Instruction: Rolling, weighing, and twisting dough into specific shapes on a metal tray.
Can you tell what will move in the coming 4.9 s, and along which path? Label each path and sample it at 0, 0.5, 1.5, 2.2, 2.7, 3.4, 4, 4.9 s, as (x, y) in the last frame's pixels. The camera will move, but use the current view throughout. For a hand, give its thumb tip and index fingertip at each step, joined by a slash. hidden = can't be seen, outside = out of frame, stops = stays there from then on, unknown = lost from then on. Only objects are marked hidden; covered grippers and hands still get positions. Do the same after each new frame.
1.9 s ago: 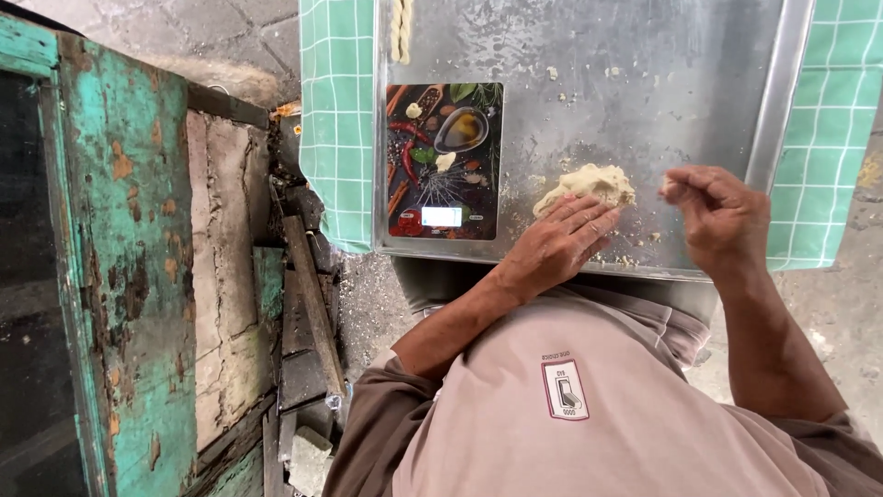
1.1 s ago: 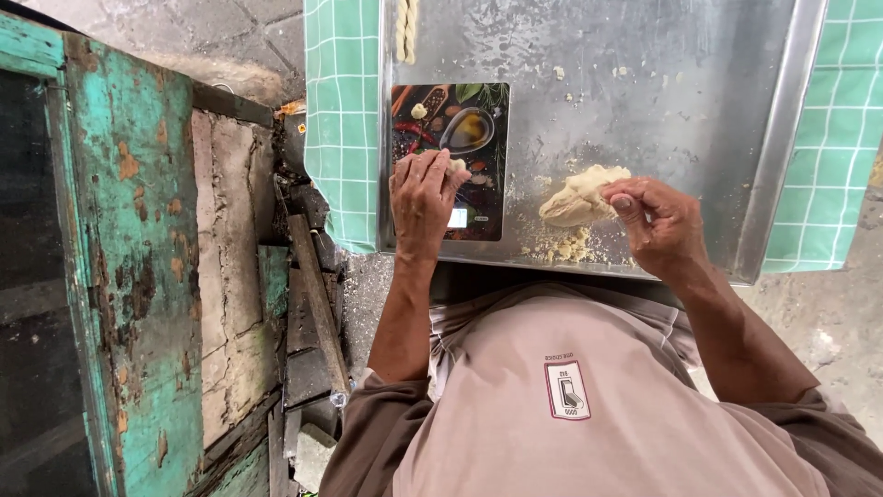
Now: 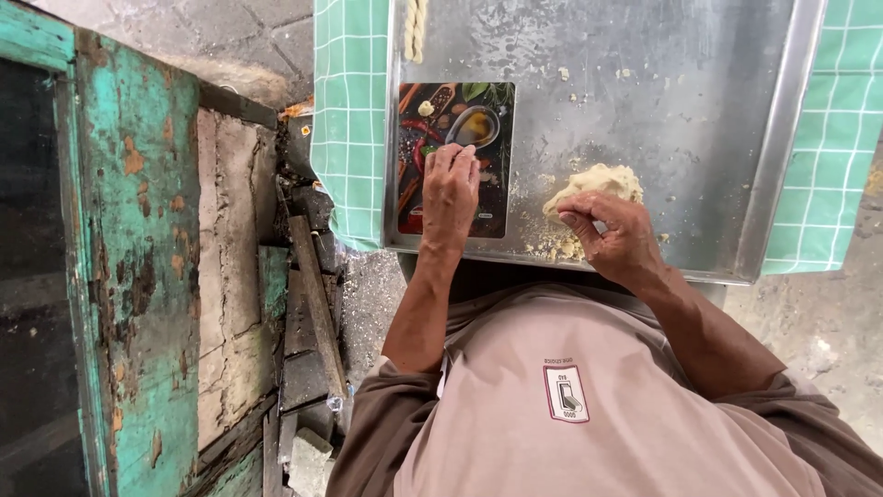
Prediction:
small piece of dough: (468, 150) (593, 212) (453, 171) stops
left hand: (477, 162)/(471, 147) (584, 228)/(584, 206) (388, 154)/(389, 139) (355, 151)/(359, 161) (330, 170)/(306, 128) (412, 172)/(408, 156) (516, 218)/(520, 203) (420, 174)/(425, 153)
right hand: (560, 210)/(557, 206) (585, 216)/(587, 199) (777, 200)/(786, 183) unknown

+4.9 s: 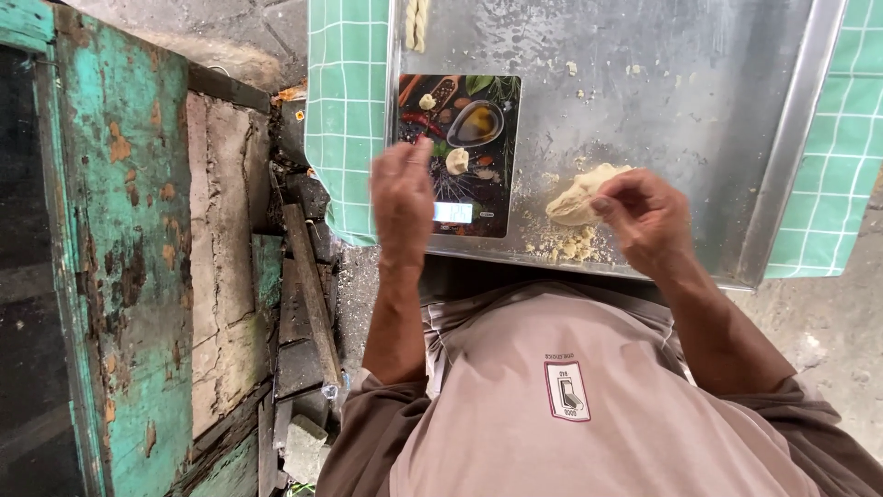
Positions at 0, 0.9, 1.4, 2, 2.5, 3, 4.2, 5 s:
small piece of dough: (457, 162) (457, 162) (458, 160) (548, 208) (574, 202) (616, 235) (628, 202) (615, 189)
left hand: (423, 166)/(428, 145) (403, 164)/(405, 148) (453, 188)/(452, 151) (546, 216)/(543, 200) (572, 208)/(564, 177) (596, 222)/(587, 237) (623, 205)/(622, 223) (598, 196)/(605, 186)
right hand: (593, 199)/(604, 198) (637, 188)/(636, 182) (631, 187)/(633, 170) (547, 213)/(546, 199) (570, 216)/(567, 202) (593, 258)/(601, 225) (630, 204)/(631, 193) (626, 187)/(611, 173)

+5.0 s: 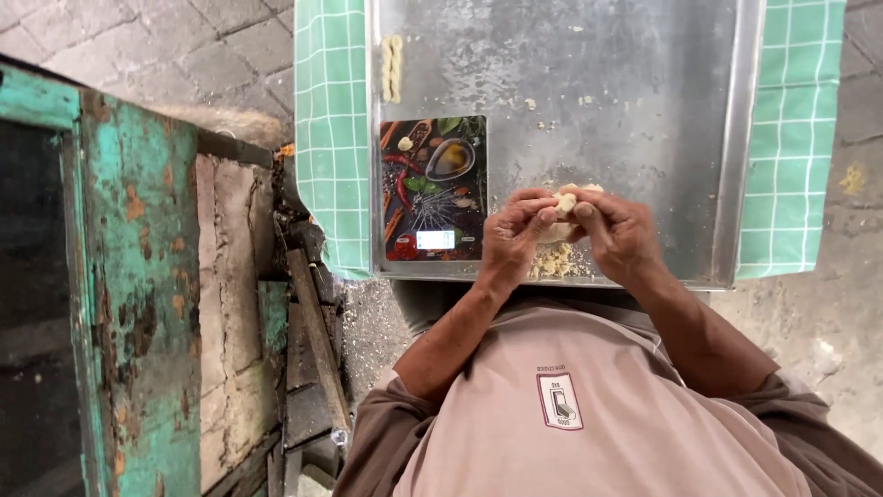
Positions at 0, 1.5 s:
left hand: (553, 213)/(559, 203) (585, 212)/(577, 212)

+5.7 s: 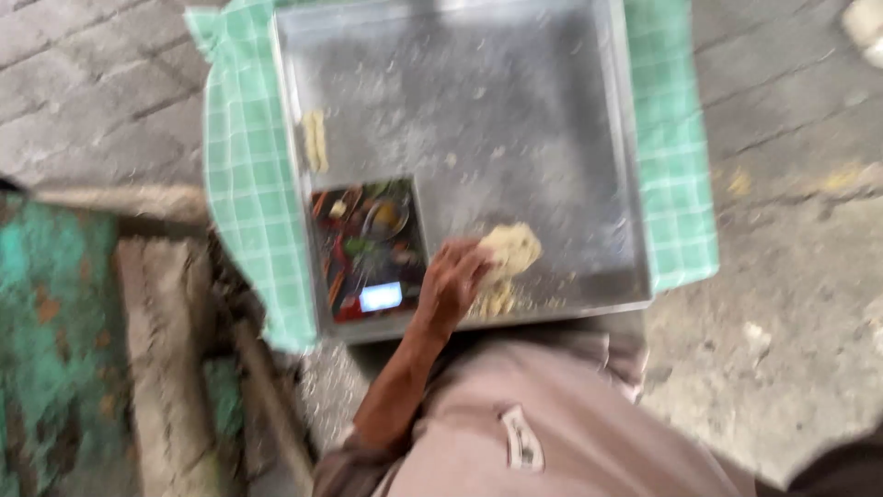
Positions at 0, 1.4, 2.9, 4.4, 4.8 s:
small piece of dough: hidden (515, 285) (503, 266) (504, 251) (511, 256)
left hand: (493, 261)/(490, 250) (505, 291)/(511, 293) (497, 265)/(507, 264) (499, 255)/(498, 251) (499, 254)/(496, 245)

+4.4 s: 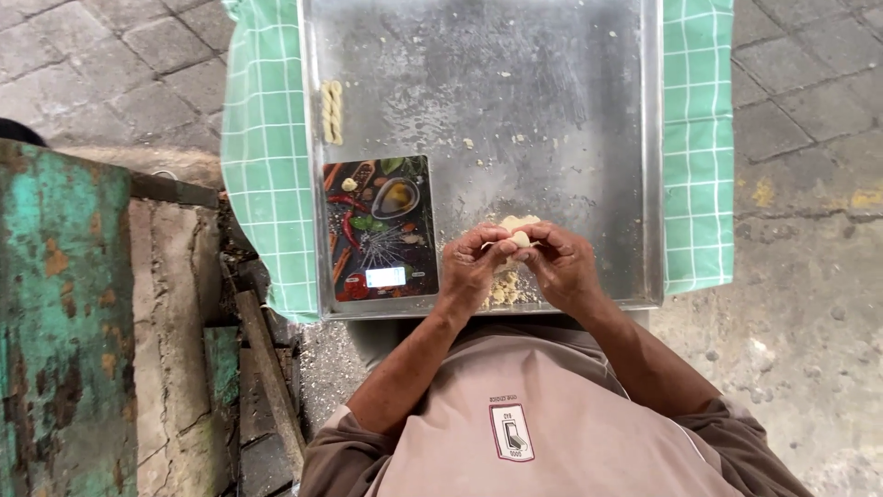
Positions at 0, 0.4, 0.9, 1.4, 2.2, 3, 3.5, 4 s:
small piece of dough: (520, 239) (527, 244) (524, 238) (531, 235) (545, 239) (565, 173) (576, 137) hidden
left hand: (515, 242)/(513, 238) (514, 242)/(512, 233) (522, 241)/(520, 234) (531, 241)/(527, 226) (538, 243)/(536, 226) (465, 242)/(460, 212) (345, 226)/(301, 205) (346, 221)/(303, 203)
right hand: (514, 249)/(515, 236) (521, 254)/(529, 235) (524, 240)/(521, 228) (530, 246)/(530, 243) (553, 236)/(550, 225) (577, 206)/(574, 187) (541, 62)/(555, 18) (558, 227)/(576, 186)

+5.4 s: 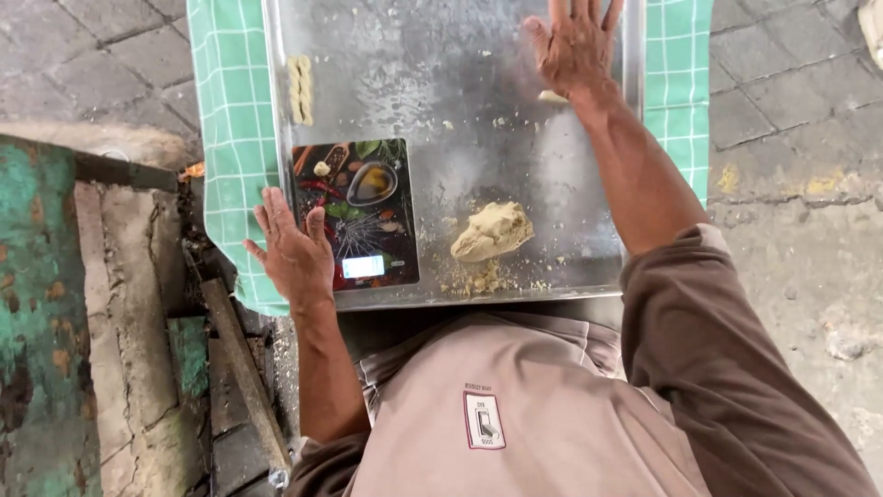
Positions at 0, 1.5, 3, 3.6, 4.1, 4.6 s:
small piece of dough: (553, 97) hidden hidden hidden hidden (555, 138)
right hand: (523, 31)/outside (519, 112)/(543, 59) (523, 189)/(537, 143) (512, 101)/(529, 47) (514, 104)/(523, 56) (514, 177)/(529, 129)

